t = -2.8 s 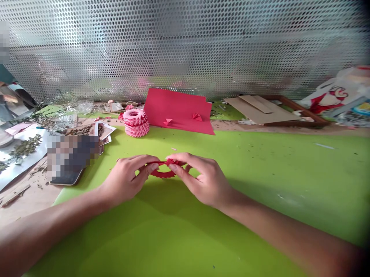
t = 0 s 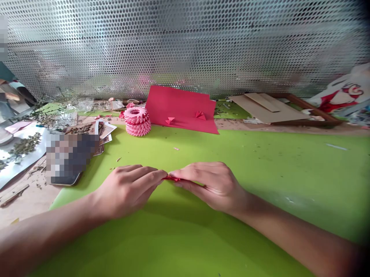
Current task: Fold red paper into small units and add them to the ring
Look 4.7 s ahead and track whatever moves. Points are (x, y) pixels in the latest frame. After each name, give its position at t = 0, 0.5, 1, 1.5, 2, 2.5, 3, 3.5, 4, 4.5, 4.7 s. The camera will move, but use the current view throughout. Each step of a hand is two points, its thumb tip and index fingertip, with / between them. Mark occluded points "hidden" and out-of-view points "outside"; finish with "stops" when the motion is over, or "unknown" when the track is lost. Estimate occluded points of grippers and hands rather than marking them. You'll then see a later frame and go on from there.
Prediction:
red spiky paper ring: (171, 178) (172, 178) (172, 178) (173, 180) (173, 180) (173, 182) (168, 174) (170, 180) (172, 185) (173, 187) (173, 190)
left hand: (158, 181)/(166, 176) (158, 182)/(165, 175) (154, 181)/(166, 176) (155, 182)/(166, 177) (156, 184)/(167, 176) (155, 184)/(166, 179) (158, 172)/(163, 161) (157, 166)/(150, 182) (165, 168)/(160, 173) (165, 170)/(161, 177) (165, 172)/(161, 178)
right hand: (178, 181)/(169, 178) (178, 180)/(170, 176) (178, 182)/(171, 180) (177, 183)/(170, 181) (177, 183)/(169, 180) (178, 184)/(168, 182) (176, 171)/(173, 170) (175, 166)/(171, 167) (166, 169)/(167, 178) (166, 172)/(166, 181) (167, 173)/(168, 183)

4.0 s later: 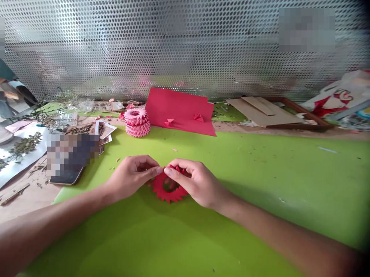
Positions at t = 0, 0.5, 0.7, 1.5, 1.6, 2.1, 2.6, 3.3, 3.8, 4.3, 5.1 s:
red spiky paper ring: (170, 185) (171, 187) (171, 190) (171, 194) (171, 194) (170, 191) (169, 182) (166, 161) (165, 169) (164, 182) (165, 185)
left hand: (164, 169)/(159, 174) (164, 170)/(160, 177) (164, 172)/(159, 178) (162, 175)/(158, 182) (162, 175)/(158, 181) (161, 172)/(157, 178) (161, 167)/(155, 175) (156, 154)/(150, 160) (164, 169)/(160, 157) (159, 182)/(162, 181) (159, 185)/(161, 184)
right hand: (165, 169)/(166, 178) (165, 172)/(164, 181) (166, 173)/(166, 183) (162, 171)/(165, 178) (162, 172)/(165, 179) (163, 167)/(165, 175) (167, 164)/(166, 177) (173, 158)/(171, 156) (169, 169)/(165, 168) (173, 184)/(167, 184) (170, 188)/(164, 185)

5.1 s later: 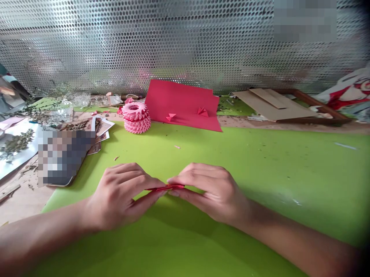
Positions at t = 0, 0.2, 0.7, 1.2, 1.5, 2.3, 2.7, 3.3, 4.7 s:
red spiky paper ring: (167, 188) (167, 188) (161, 184) (165, 171) (162, 176) (159, 187) (158, 188) (160, 191) (165, 188)
left hand: (160, 187)/(163, 186) (161, 187)/(163, 187) (159, 180)/(160, 181) (158, 159)/(153, 173) (158, 164)/(152, 178) (162, 164)/(159, 169) (164, 167)/(158, 172) (163, 168)/(158, 175) (162, 163)/(159, 171)
right hand: (174, 190)/(166, 187) (173, 191)/(168, 191) (168, 186)/(169, 184) (176, 161)/(171, 153) (175, 164)/(166, 157) (167, 167)/(164, 171) (163, 172)/(167, 182) (163, 173)/(168, 183) (167, 168)/(169, 180)

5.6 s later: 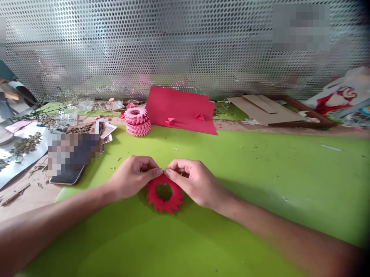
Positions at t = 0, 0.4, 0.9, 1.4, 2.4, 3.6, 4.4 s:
red spiky paper ring: (164, 192) (164, 193) (164, 194) (164, 194) (163, 187) (173, 175) (169, 176)
left hand: (163, 170)/(159, 177) (163, 171)/(159, 178) (166, 172)/(159, 180) (165, 172)/(159, 180) (161, 164)/(155, 174) (156, 189)/(165, 169) (160, 175)/(162, 176)
right hand: (166, 170)/(168, 181) (165, 171)/(167, 180) (165, 172)/(167, 181) (166, 172)/(166, 182) (164, 165)/(163, 171) (171, 156)/(167, 161) (178, 180)/(168, 175)

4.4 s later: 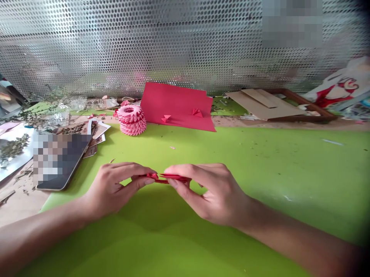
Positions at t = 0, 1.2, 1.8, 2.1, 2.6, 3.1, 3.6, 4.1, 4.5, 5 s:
red spiky paper ring: (163, 178) (161, 173) (163, 162) (158, 173) (154, 161) (174, 132) (156, 155) (155, 155) (171, 133) (179, 141)
left hand: (153, 177)/(156, 177) (152, 171)/(154, 173) (154, 174)/(146, 137) (164, 198)/(158, 145) (159, 189)/(147, 137) (138, 146)/(139, 143) (146, 153)/(137, 172) (144, 149)/(137, 169) (132, 140)/(136, 142) (120, 111)/(121, 108)
right hand: (174, 181)/(163, 176) (169, 174)/(164, 172) (172, 151)/(171, 157) (165, 162)/(165, 166) (168, 157)/(168, 164) (187, 137)/(185, 138) (169, 148)/(171, 153) (166, 153)/(165, 157) (181, 138)/(181, 134) (188, 134)/(183, 133)

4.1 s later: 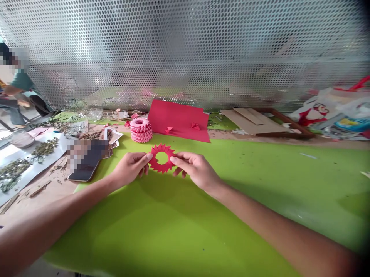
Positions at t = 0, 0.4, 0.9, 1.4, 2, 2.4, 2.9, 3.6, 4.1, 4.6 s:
red spiky paper ring: (161, 158) (174, 143) (180, 149) (182, 144) (143, 120) (142, 122) hidden hidden hidden hidden
pink spiky paper ring: (140, 123) (140, 123) (140, 123) (143, 123) (132, 103) (135, 113) (143, 120) (141, 122) stops
left hand: (154, 154)/(147, 170) (145, 146)/(146, 148) (135, 124)/(134, 121) (142, 133)/(134, 133) (132, 113)/(128, 112) (132, 121)/(131, 118) (143, 129)/(137, 128) (153, 139)/(150, 134) (175, 131)/(172, 127) (174, 134)/(176, 134)
right hand: (170, 157)/(169, 161) (181, 146)/(182, 143) (187, 144)/(184, 143) (189, 143)/(187, 141) (149, 117)/(150, 115) (147, 121)/(147, 118) (158, 118)/(159, 118) (205, 124)/(205, 122) (191, 128)/(189, 129) (190, 125)/(187, 125)

